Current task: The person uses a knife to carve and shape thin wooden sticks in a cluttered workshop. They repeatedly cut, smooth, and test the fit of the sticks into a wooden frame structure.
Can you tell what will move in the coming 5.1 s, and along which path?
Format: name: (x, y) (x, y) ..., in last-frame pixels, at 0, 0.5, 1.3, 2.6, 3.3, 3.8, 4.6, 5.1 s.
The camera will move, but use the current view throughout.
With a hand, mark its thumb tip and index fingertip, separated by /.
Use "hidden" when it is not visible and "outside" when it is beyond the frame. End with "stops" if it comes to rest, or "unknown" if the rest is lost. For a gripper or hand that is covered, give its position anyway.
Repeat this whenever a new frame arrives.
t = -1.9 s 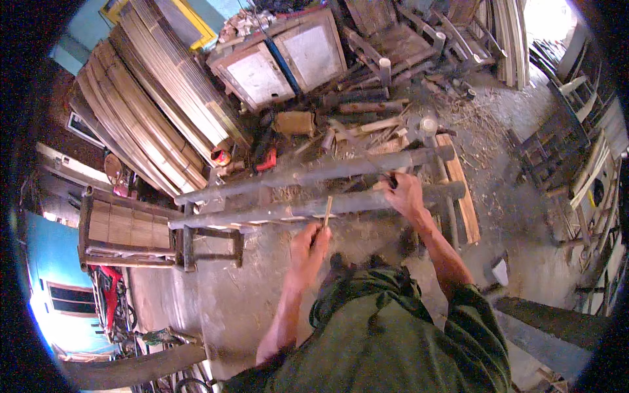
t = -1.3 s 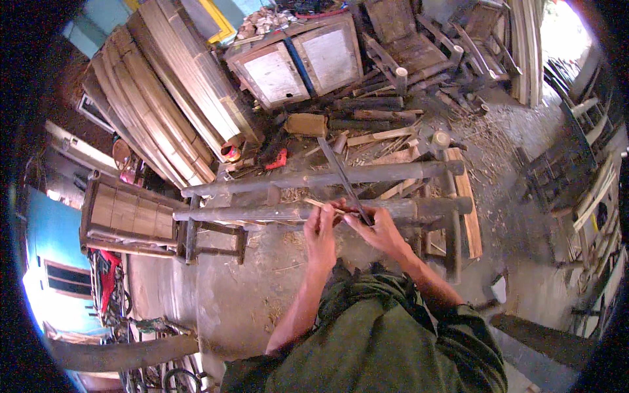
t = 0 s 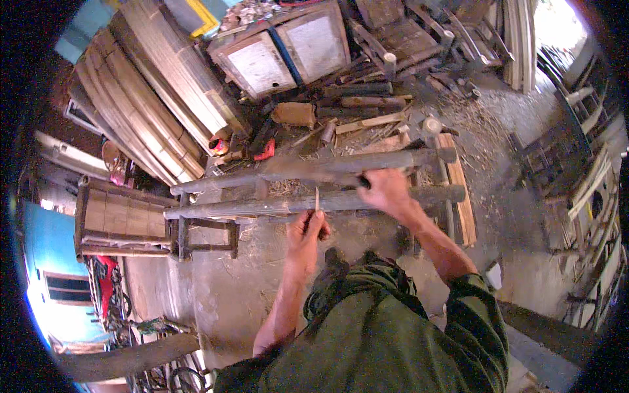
long knife with black handle: (316, 177) (402, 131) (421, 241) (294, 271) (321, 241) (303, 279) (297, 230) (313, 220)
short bamboo peg: (316, 201) (298, 218) (303, 183) (336, 222) (330, 217) hidden hidden hidden
left hand: (321, 213)/(325, 223) (301, 227)/(303, 233) (295, 190)/(292, 195) (331, 220)/(333, 212) (328, 216)/(331, 213) (339, 208)/(351, 201) (344, 200)/(343, 191) (345, 199)/(343, 190)
right hand: (361, 189)/(368, 182) (411, 164)/(416, 163) (409, 248)/(414, 248) (272, 256)/(271, 258) (295, 229)/(295, 234) (304, 273)/(300, 269) (291, 229)/(295, 234) (292, 219)/(292, 222)

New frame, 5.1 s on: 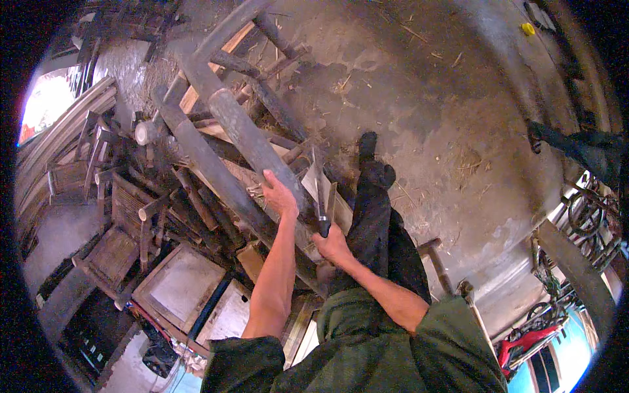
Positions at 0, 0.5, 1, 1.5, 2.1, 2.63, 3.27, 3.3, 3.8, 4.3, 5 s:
long knife with black handle: (320, 192) (317, 197) (309, 194) (324, 210) (379, 172) (358, 174) (304, 175) (302, 173) (311, 154) (302, 151) (319, 198)
right hand: (334, 219)/(341, 214) (348, 225)/(361, 213) (328, 221)/(335, 219) (331, 214)/(338, 213) (368, 184)/(374, 186) (336, 211)/(339, 207) (315, 206)/(325, 202) (312, 205)/(322, 202) (315, 196)/(318, 206) (311, 199)/(319, 204) (332, 206)/(330, 201)

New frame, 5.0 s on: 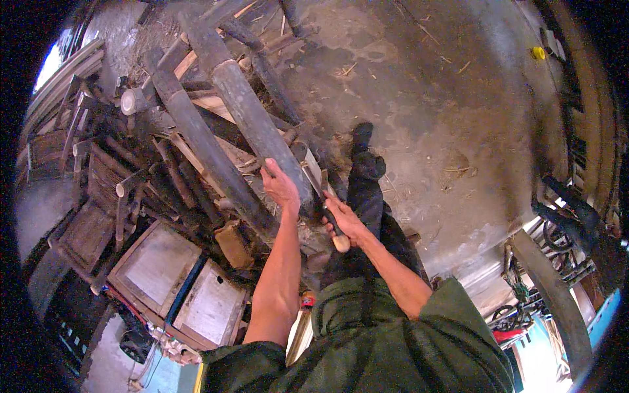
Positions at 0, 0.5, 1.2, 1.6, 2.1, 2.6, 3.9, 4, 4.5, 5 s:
long knife with black handle: (316, 189) (312, 190) (431, 167) (449, 133) (450, 20) outside outside hidden (125, 14) (123, 42)
left hand: (268, 160)/(268, 162) (268, 160)/(267, 163) (277, 159)/(271, 166) (286, 173)/(276, 182) (285, 77)/(266, 84) (299, 1)/(300, 30) outside (192, 4)/(197, 9) (172, 61)/(175, 59) (182, 110)/(185, 114)
right hand: (331, 200)/(327, 193) (327, 202)/(321, 193) (439, 196)/(447, 194) (454, 169)/(463, 173) (460, 66)/(471, 72) outside outside outside (127, 8)/(131, 2) (122, 36)/(126, 32)

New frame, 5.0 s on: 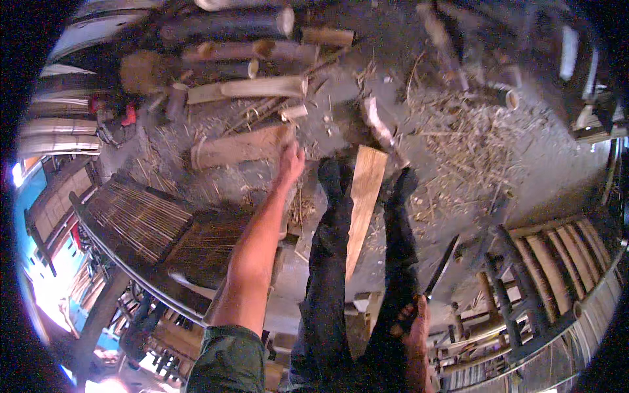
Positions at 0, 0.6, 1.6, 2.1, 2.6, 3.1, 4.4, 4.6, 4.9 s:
long knife with black handle: (439, 272) (461, 278) (377, 247) (447, 368) (422, 382) (324, 388) outside outside outside
long thin bamboo stick: hidden (294, 104) (267, 221) (384, 335) (395, 361) (215, 380) (204, 337) (233, 344) (241, 373)
left hand: (302, 152)/(296, 145) (286, 114)/(285, 107) (150, 225)/(157, 195) (325, 341)/(326, 332) (384, 374)/(378, 366) (222, 387)/(218, 378) (223, 347)/(215, 344) (236, 354)/(234, 349) (241, 379)/(234, 374)
right hand: (423, 297)/(414, 303) (442, 325)/(429, 336) (378, 290)/(377, 280) (444, 378)/(450, 356) (423, 389)/(443, 367) (336, 392)/(347, 380) outside outside outside

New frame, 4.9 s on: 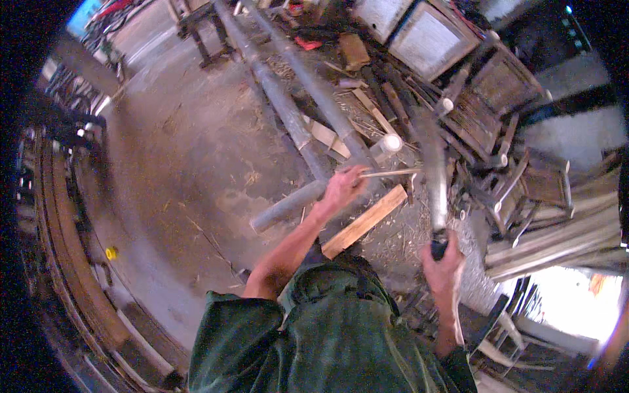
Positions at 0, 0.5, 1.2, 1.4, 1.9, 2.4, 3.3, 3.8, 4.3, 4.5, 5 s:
long knife with black handle: (435, 187) (458, 181) (592, 207) (463, 179) (514, 200) (568, 207) (562, 186) (542, 223) (437, 166) (493, 186) (444, 179)
long thin bamboo stick: (378, 174) (383, 167) (381, 154) (378, 155) (374, 160) (372, 164) (366, 158) (371, 169) (369, 159) (365, 156) (362, 164)
left hand: (369, 179)/(366, 172) (407, 157)/(396, 165) (411, 137)/(402, 144) (406, 138)/(396, 146) (400, 145)/(391, 152) (399, 152)/(391, 156) (390, 151)/(387, 145) (394, 156)/(390, 150) (395, 152)/(387, 154) (388, 145)/(381, 149) (387, 157)/(384, 158)
right hand: (428, 243)/(443, 234) (454, 239)/(469, 219) (510, 195)/(516, 187) (468, 203)/(472, 191) (495, 206)/(500, 191) (521, 201)/(521, 199) (476, 197)/(480, 192) (479, 217)/(489, 209) (465, 223)/(465, 204) (447, 204)/(457, 192) (423, 242)/(431, 236)

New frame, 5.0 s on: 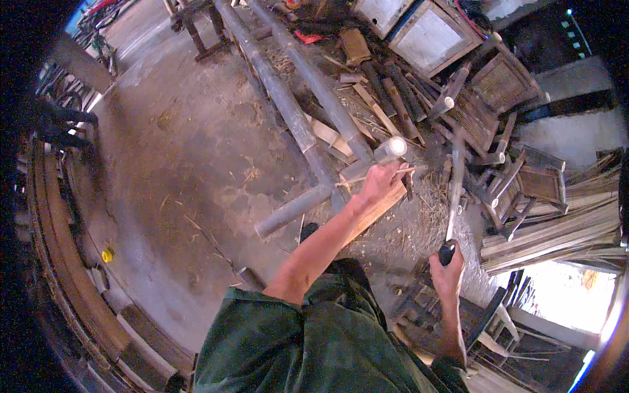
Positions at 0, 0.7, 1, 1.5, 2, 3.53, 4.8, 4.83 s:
long knife with black handle: (454, 196) (362, 276) (344, 253) (322, 195) (334, 195) (333, 204) (356, 206) (349, 200)
long thin bamboo stick: (376, 177) (311, 133) (252, 170) (248, 203) (252, 204) (247, 204) (252, 209) (251, 208)
left hand: (401, 172)/(398, 172) (317, 140)/(319, 151) (255, 177)/(249, 180) (251, 213)/(248, 207) (255, 209)/(254, 210) (248, 222)/(252, 206) (254, 215)/(254, 215) (254, 213)/(253, 214)
right hand: (432, 253)/(439, 248) (329, 303)/(337, 295) (317, 268)/(318, 266) (304, 211)/(303, 213) (312, 213)/(317, 214) (311, 218)/(311, 217) (318, 223)/(336, 218) (317, 225)/(334, 218)

